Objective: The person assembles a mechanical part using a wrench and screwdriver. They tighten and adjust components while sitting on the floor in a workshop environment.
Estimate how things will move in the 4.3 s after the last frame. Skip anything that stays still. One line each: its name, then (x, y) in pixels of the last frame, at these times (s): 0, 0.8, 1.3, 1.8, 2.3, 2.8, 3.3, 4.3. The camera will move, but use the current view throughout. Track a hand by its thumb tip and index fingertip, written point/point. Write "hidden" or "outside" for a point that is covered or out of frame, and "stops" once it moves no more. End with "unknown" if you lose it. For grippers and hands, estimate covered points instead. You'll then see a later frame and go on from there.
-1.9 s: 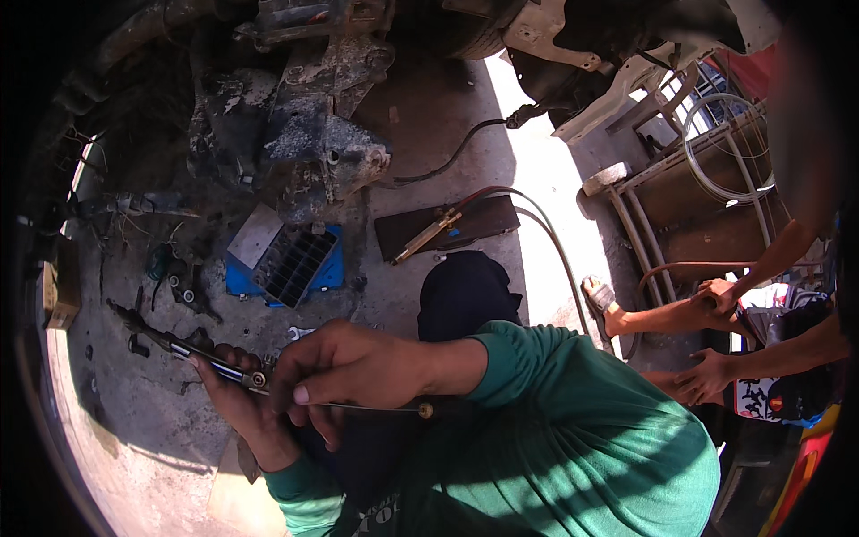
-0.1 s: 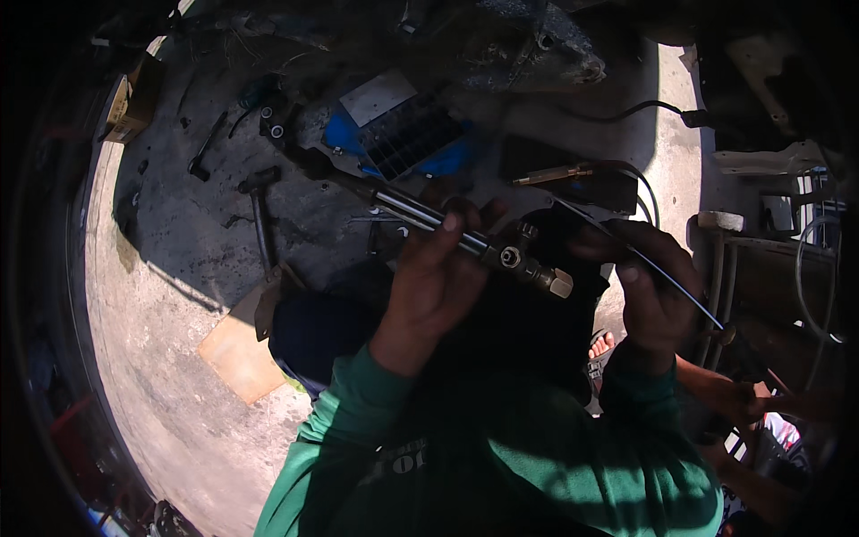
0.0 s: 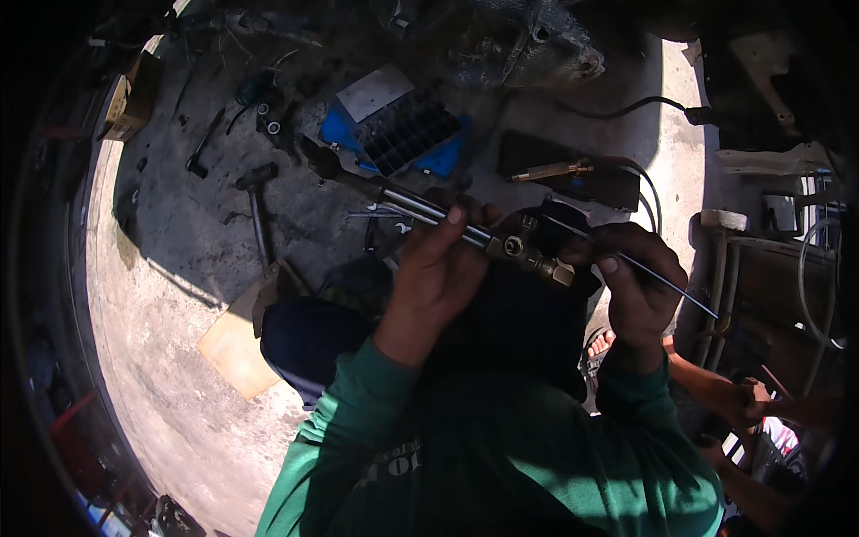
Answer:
long black-handled screwdriver: (703, 307) (671, 309) (668, 315) (672, 308) (667, 330) (674, 323) (680, 288) (600, 290)
left hand: (451, 215)/(451, 205) (461, 197)/(452, 201) (469, 223)/(457, 199) (475, 223)/(459, 202) (478, 224)/(463, 200) (480, 222)/(467, 208) (478, 218)/(472, 204) (464, 226)/(455, 204)
right hand: (601, 262)/(594, 236) (546, 259)/(560, 254) (543, 262)/(552, 253) (547, 262)/(554, 254) (546, 266)/(557, 255) (547, 262)/(555, 251) (551, 255)/(557, 250) (534, 269)/(545, 261)

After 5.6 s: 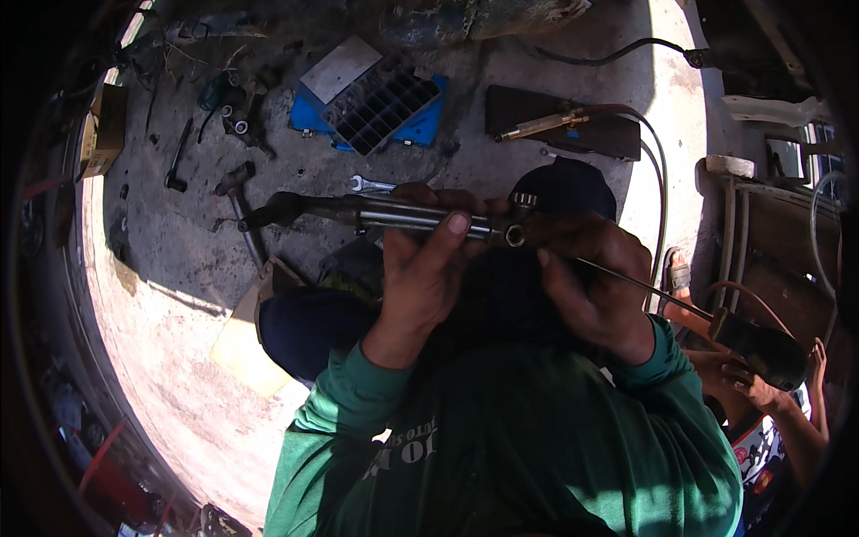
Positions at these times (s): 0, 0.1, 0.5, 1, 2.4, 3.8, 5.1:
long black-handled screwdriver: (695, 310) (695, 313) (645, 311) (631, 305) (680, 319) (701, 301) (705, 242)
left hand: (460, 220)/(438, 196) (456, 221)/(436, 198) (432, 224)/(423, 188) (438, 222)/(426, 188) (454, 224)/(432, 200) stops
right hand: (542, 249)/(558, 246) (541, 250)/(555, 247) (526, 255)/(543, 246) (527, 255)/(539, 250) (539, 255)/(550, 252) (536, 253)/(542, 248) (537, 249)/(536, 238)

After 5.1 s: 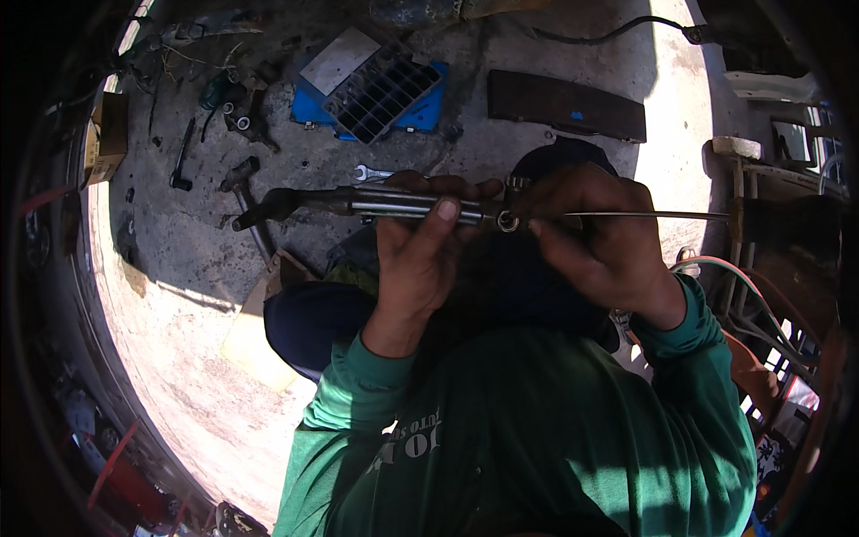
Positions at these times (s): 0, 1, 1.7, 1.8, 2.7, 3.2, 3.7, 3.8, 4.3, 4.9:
long black-handled screwdriver: (714, 216) (711, 239) (713, 216) (713, 216) (714, 227) (716, 219) (709, 197) (711, 198) (707, 187) (707, 189)

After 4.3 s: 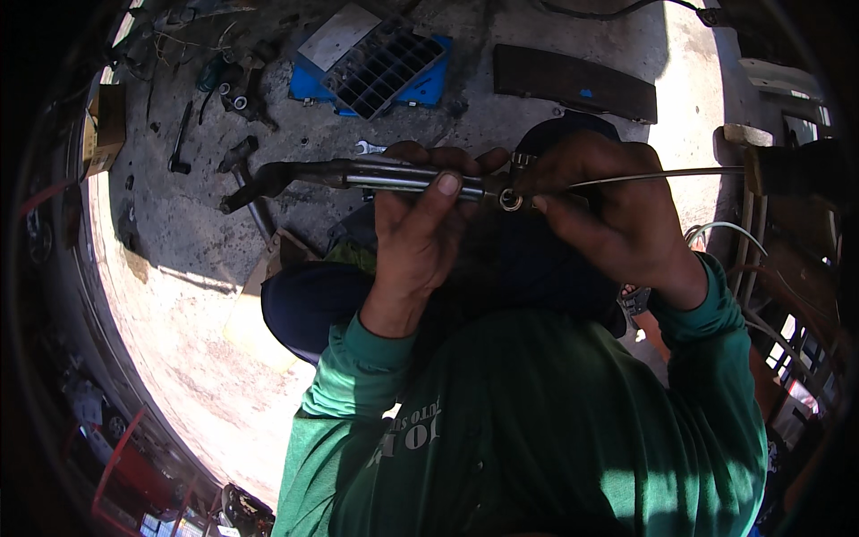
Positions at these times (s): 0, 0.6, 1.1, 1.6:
long black-handled screwdriver: (727, 170) (727, 172) (729, 182) (729, 191)

